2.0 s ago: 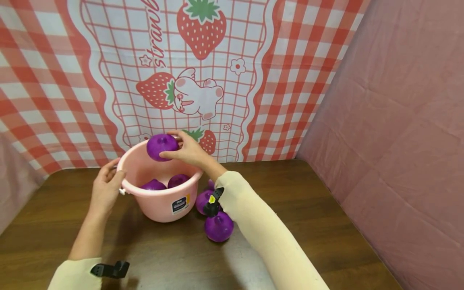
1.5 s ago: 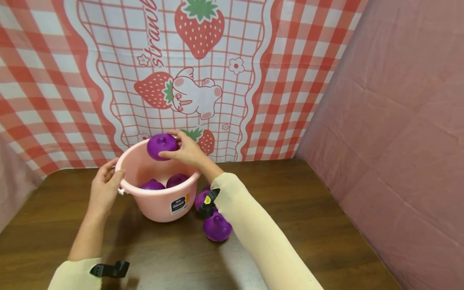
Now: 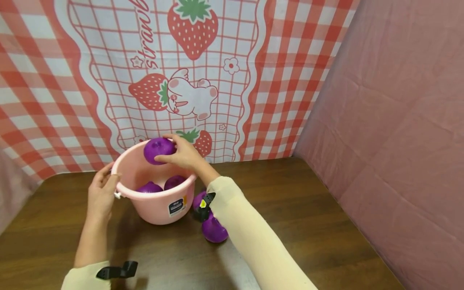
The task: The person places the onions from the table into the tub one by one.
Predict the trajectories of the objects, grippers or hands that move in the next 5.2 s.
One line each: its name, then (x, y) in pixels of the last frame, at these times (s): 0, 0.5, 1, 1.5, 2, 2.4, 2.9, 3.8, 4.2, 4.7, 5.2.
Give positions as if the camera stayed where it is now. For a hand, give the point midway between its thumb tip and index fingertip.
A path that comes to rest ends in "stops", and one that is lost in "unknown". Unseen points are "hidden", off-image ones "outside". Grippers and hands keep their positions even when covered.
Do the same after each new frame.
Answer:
deep purple onion: (159, 151) (164, 172) stops
right hand: (165, 146) (165, 147) (166, 148) (168, 144) (171, 140) (177, 139) (196, 139) (221, 157) (229, 166) (234, 175) (234, 184)

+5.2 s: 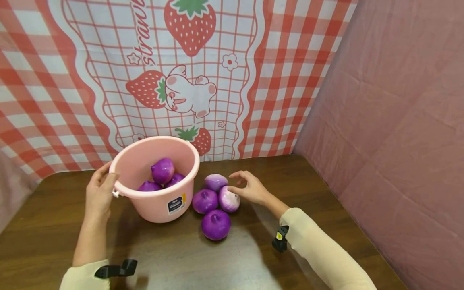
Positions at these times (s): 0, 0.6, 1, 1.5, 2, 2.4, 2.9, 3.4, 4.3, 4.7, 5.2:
purple and white onion: (229, 199) (229, 199) (229, 199) (229, 198) (230, 197) (234, 193) (236, 186) (236, 182) (227, 166) (220, 162) (211, 156)
right hand: (234, 182) (232, 192) (232, 194) (232, 194) (233, 193) (238, 188) (240, 181) (240, 176) (230, 161) (224, 156) (215, 150)

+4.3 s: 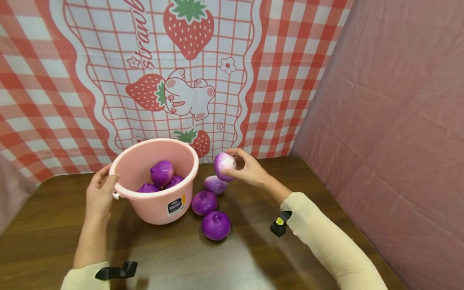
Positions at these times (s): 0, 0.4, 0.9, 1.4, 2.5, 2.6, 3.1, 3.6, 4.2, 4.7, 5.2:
purple and white onion: (225, 167) (219, 163) (210, 157) (207, 152) (185, 150) (183, 150) (173, 151) (164, 152) (156, 153) stops
right hand: (229, 162) (223, 157) (214, 152) (210, 146) (189, 144) (187, 144) (176, 144) (167, 147) (161, 147) stops

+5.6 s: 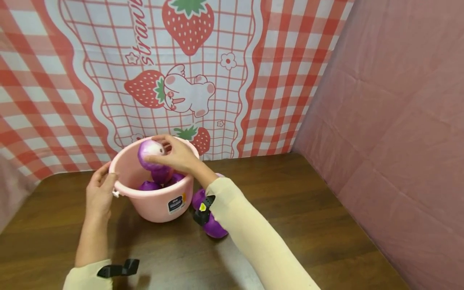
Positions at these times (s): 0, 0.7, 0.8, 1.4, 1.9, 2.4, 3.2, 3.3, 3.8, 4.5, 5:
purple and white onion: (152, 155) (150, 161) (149, 162) (149, 166) (147, 186) stops
right hand: (156, 149) (153, 155) (153, 156) (151, 160) (153, 160) (154, 155) (177, 141) (181, 141) (194, 143) (213, 152) (222, 163)

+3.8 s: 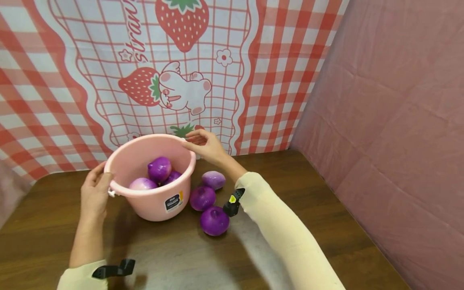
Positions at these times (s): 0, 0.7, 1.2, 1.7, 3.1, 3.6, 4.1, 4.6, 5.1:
pale lilac onion: (213, 180) (213, 180) (213, 180) (213, 180) (212, 178) (215, 179) (221, 176) (225, 172) (228, 165)
right hand: (191, 141) (210, 150) (219, 161) (223, 170) (217, 174) (219, 174) (225, 171) (229, 167) (231, 161)

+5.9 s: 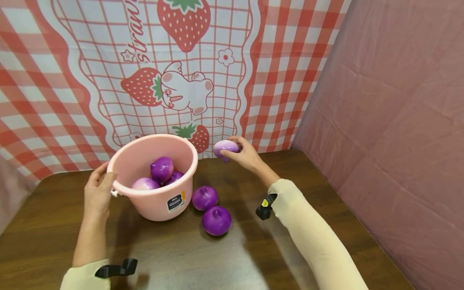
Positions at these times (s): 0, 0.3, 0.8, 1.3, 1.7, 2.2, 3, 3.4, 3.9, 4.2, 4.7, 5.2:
pale lilac onion: (226, 150) (223, 145) (212, 139) (201, 136) (191, 137) (178, 140) (175, 179) stops
right hand: (229, 145) (226, 140) (215, 134) (205, 131) (195, 132) (181, 135) (170, 144) (170, 144) (175, 143) (181, 142) (192, 143) (200, 146)

